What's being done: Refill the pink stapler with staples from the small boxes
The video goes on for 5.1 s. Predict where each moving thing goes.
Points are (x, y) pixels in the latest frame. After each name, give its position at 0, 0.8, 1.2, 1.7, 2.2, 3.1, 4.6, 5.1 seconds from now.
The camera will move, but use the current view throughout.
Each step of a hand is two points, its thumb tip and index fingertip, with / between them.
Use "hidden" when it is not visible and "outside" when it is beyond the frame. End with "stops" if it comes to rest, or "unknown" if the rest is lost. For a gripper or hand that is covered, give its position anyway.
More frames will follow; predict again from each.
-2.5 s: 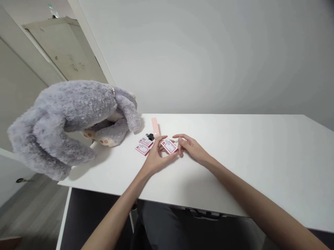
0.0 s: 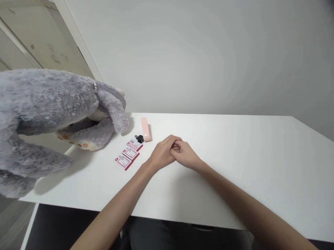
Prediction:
pink stapler: (146, 129) (146, 129) (146, 129) (146, 129) (146, 129) (146, 129) (153, 126) (173, 138)
left hand: (175, 152)/(183, 143) (173, 152)/(182, 144) (173, 152)/(182, 144) (172, 153)/(181, 144) (172, 152)/(181, 144) (172, 152)/(181, 144) (155, 139)/(158, 126) (164, 139)/(166, 129)
right hand: (169, 151)/(170, 151) (169, 152)/(172, 154) (169, 152)/(172, 154) (169, 152)/(172, 154) (169, 151)/(172, 154) (169, 152)/(172, 154) (174, 139)/(174, 137) (189, 130)/(185, 129)

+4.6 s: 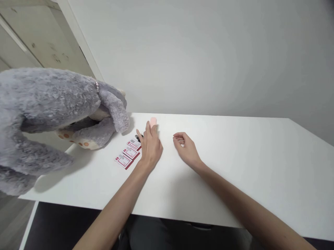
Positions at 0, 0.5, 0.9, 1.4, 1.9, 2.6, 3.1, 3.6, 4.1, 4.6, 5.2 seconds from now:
pink stapler: (153, 126) (173, 138) (176, 137) (175, 137) (176, 136) (184, 139) (187, 144) (187, 147) (188, 148) (190, 150) (190, 150)
red and white staple box: (124, 160) (124, 160) (124, 160) (124, 160) (124, 160) (124, 160) (124, 160) (124, 160) (124, 160) (124, 160) (162, 173)
left hand: (156, 139)/(158, 126) (165, 139)/(166, 129) (168, 141)/(171, 130) (173, 142)/(175, 139) (177, 140)/(176, 141) (183, 149)/(177, 141) (180, 153)/(179, 142) (181, 154)/(179, 141) (161, 157)/(156, 144) (129, 170)/(114, 158) (164, 189)/(150, 170)
right hand: (174, 139)/(174, 137) (189, 130)/(185, 130) (183, 141)/(177, 129) (172, 139)/(172, 131) (175, 136)/(178, 129) (198, 123)/(193, 127) (210, 126)/(204, 128) unknown

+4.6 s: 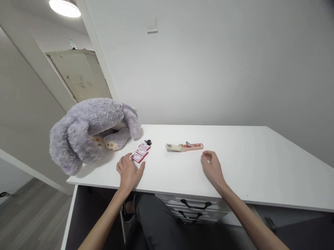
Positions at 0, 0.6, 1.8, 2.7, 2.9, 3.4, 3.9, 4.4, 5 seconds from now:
red and white staple box: (137, 157) (166, 164) (179, 165) (181, 166) (182, 167) (177, 163) (179, 164) (180, 165) (181, 166)
strip of silver staples: hidden hidden hidden (188, 166) (189, 167) (192, 167) (191, 169) (190, 171) (191, 173)
left hand: (142, 162)/(132, 153) (167, 170)/(158, 157) (175, 163)/(172, 161) (178, 167)/(174, 165) (180, 168)/(176, 166) (175, 163)/(168, 156) (177, 165)/(174, 158) (178, 166)/(175, 158) (181, 169)/(178, 161)
right hand: (203, 156)/(204, 153) (189, 167)/(187, 169) (189, 165)/(186, 164) (190, 166)/(190, 169) (190, 167)/(189, 171) (194, 164)/(194, 169) (192, 165)/(192, 171) (190, 168)/(189, 173) (191, 169)/(190, 174)

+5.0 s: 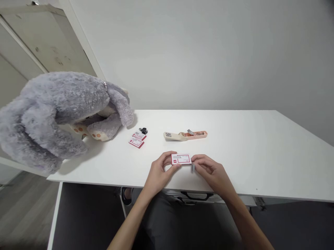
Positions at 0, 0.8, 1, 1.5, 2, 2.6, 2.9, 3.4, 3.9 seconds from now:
pink stapler: (186, 136) (186, 136) (186, 136) (186, 136) (186, 136) (185, 136) (181, 136) (179, 131) (178, 132)
red and white staple box: (181, 159) (134, 152) stops
strip of silver staples: (193, 168) (191, 168) (191, 169) (192, 168) (191, 160) (193, 155) (193, 128) (191, 123) (187, 129)
left hand: (181, 164)/(177, 154) (141, 157)/(137, 146) (173, 167)/(172, 169) (195, 174)/(193, 165) (193, 157)/(186, 154) (170, 136)/(164, 132) (167, 130)/(165, 130) (161, 125)/(162, 127) (162, 125)/(162, 127)
right hand: (194, 164)/(193, 169) (193, 166)/(192, 171) (192, 166)/(192, 170) (193, 165)/(190, 169) (193, 163)/(191, 159) (195, 154)/(195, 154) (192, 127)/(192, 128) (192, 124)/(190, 122) (188, 129)/(185, 130)

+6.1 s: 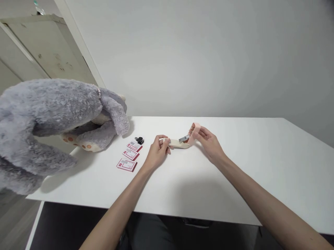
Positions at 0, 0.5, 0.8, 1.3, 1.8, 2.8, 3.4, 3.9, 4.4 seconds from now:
pink stapler: (184, 140) (182, 143) (182, 145) (183, 145) (187, 143) hidden (204, 156) (203, 155) (200, 160)
red and white staple box: (127, 165) (127, 165) (127, 165) (127, 165) (127, 165) (127, 168) (134, 174) (182, 168) (191, 169)
left hand: (169, 139)/(168, 140) (177, 149)/(173, 143) (178, 150)/(175, 145) (179, 150)/(175, 144) (173, 151)/(169, 144) (134, 168)/(121, 158) (142, 177)/(129, 162) (185, 177)/(178, 157) (195, 179)/(188, 152)
right hand: (193, 132)/(191, 127) (188, 138)/(186, 133) (184, 143)/(183, 138) (182, 145)/(180, 140) (185, 144)/(185, 139) unknown

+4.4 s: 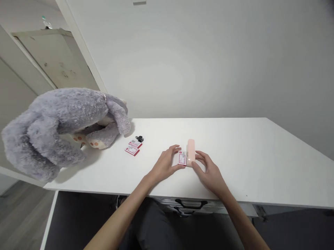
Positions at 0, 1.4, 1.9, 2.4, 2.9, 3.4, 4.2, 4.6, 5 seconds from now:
red and white staple box: (132, 150) (169, 156) (183, 156) (182, 160) stops
red and white staple box: (135, 144) (135, 144) (135, 144) (137, 144) (152, 151) (183, 153) stops
black binder clips: (139, 138) (139, 138) (139, 138) (139, 138) (139, 138) (139, 138) (143, 139) (174, 143) (184, 145)
left hand: (186, 168)/(181, 146) (171, 164)/(162, 146) (180, 163)/(174, 145) (142, 148)/(133, 140) (154, 156)/(147, 145) (183, 162)/(180, 143) (147, 144)/(144, 136) (168, 151)/(175, 140) (174, 152)/(184, 135)

